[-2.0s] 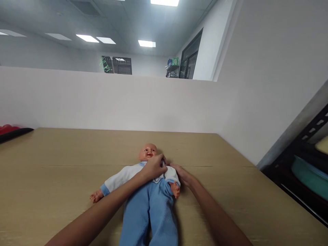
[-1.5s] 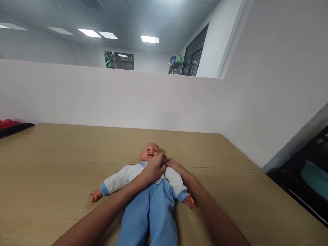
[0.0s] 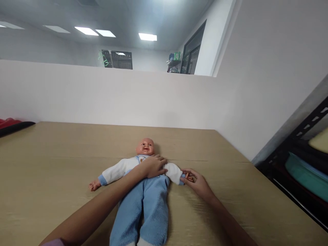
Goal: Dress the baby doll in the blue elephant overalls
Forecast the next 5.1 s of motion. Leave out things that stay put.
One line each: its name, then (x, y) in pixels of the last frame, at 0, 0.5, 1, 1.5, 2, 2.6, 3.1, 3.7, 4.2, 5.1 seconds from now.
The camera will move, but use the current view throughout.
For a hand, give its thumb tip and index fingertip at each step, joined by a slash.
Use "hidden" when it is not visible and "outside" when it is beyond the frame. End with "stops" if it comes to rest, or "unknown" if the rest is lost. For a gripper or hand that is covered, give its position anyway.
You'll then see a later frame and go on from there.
baby doll in white outfit: (145, 178) (145, 177) (148, 174) (149, 176) (148, 179) (146, 185) (144, 184) (147, 177) (147, 180) (146, 180)
blue elephant overalls: (143, 198) (143, 198) (145, 191) (146, 189) (144, 194) (143, 205) (139, 206) (144, 198) stops
left hand: (168, 172)/(168, 168) (153, 158)/(156, 156) (137, 159)/(137, 162) (136, 160)/(137, 160) (138, 160)/(140, 163) (135, 169)/(135, 170) (137, 165)/(139, 164) (138, 164)/(140, 162) (137, 168)/(141, 164) (132, 159)/(133, 162)
right hand: (182, 179)/(182, 172) (186, 178)/(186, 167) (160, 160)/(156, 160) (160, 163)/(157, 163) (158, 165)/(156, 165) (158, 169)/(155, 168) (155, 169)/(153, 168) (152, 161)/(153, 162) (153, 164)/(152, 163) (158, 154)/(157, 156)

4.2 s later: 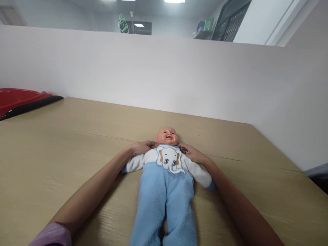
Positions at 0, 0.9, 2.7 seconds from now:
left hand: (159, 157)/(162, 153) (154, 147)/(154, 149) (139, 236)/(142, 221)
right hand: (176, 155)/(174, 153) (183, 145)/(180, 147) outside/(232, 238)

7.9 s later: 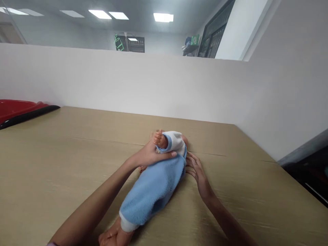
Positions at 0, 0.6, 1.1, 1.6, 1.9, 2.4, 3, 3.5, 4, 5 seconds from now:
baby doll in white outfit: (165, 165) (178, 178) (181, 176) (182, 177) (184, 177) (173, 180) (164, 177) (161, 175) (156, 172) (167, 163)
blue elephant overalls: (155, 184) (175, 202) (183, 198) (185, 201) (186, 200) (171, 202) (158, 199) (152, 195) (147, 191) (166, 182)
left hand: (175, 157)/(173, 137) (193, 186)/(198, 156) (166, 148)/(166, 149) (165, 161)/(171, 154) (166, 162)/(171, 155) (183, 167)/(188, 160) (176, 168)/(182, 162) (171, 169)/(177, 165) (167, 167)/(174, 161) (170, 161)/(173, 153)

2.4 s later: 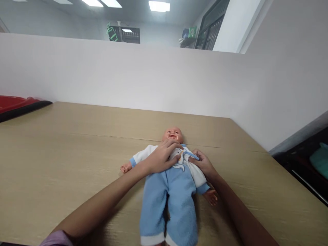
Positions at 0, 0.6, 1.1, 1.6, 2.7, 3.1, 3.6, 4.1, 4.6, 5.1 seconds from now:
baby doll in white outfit: (171, 170) (161, 167) (158, 166) (155, 163) (164, 155) (161, 150) (160, 149) (161, 152) (160, 151) (162, 146)
blue elephant overalls: (169, 191) (156, 188) (151, 185) (145, 181) (163, 172) (162, 166) (163, 164) (166, 170) (165, 169) (164, 163)
left hand: (180, 157)/(184, 151) (174, 159)/(179, 153) (169, 160)/(174, 156) (165, 158)/(172, 153) (168, 152)/(170, 145) (152, 137)/(152, 135) (151, 138)/(150, 137) (148, 142)/(149, 140) (143, 147)/(143, 144) (144, 140)/(144, 140)
right hand: (188, 158)/(196, 160) (196, 189)/(186, 168) (180, 179)/(187, 171) (178, 204)/(175, 175) (186, 159)/(183, 156) (182, 160)/(181, 148) (185, 155)/(194, 145) (154, 134)/(150, 137) (150, 144)/(146, 139) (155, 134)/(153, 134)

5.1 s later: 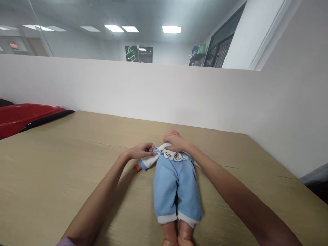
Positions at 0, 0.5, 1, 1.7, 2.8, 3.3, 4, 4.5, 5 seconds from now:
baby doll in white outfit: (174, 163) (177, 165) (175, 158) (173, 154) (178, 165) (178, 167) (180, 175) stops
blue elephant overalls: (176, 182) (180, 186) (175, 177) (166, 169) (175, 188) (175, 190) (169, 201) (169, 199) (168, 202)
left hand: (157, 155)/(156, 154) (159, 155)/(159, 151) (157, 157)/(154, 153) (156, 151)/(153, 152) (171, 168)/(167, 169) (173, 154)/(165, 157) (176, 166)/(167, 157) (159, 206)/(165, 168) (155, 228)/(161, 175)
right hand: (167, 149)/(164, 148) (167, 151)/(162, 149) (170, 144)/(169, 141) (173, 140)/(175, 137) (187, 174)/(193, 175) (190, 190)/(190, 177) (180, 242)/(176, 222) (186, 224)/(184, 197) outside/(187, 201)

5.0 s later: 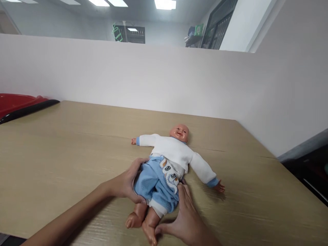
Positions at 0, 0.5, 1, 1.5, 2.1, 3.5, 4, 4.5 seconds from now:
blue elephant overalls: (158, 184) (157, 190) (156, 195) (157, 210) (158, 222) outside outside (155, 245)
left hand: (144, 206)/(151, 160) (132, 221)/(144, 179) (142, 216)/(144, 182) (144, 215)/(144, 208) (136, 240)/(144, 231) outside outside (137, 228)/(139, 217)
right hand: (158, 234)/(176, 182) (160, 217)/(169, 187) (167, 214)/(164, 205) outside/(165, 216) (179, 241)/(169, 219) outside unknown

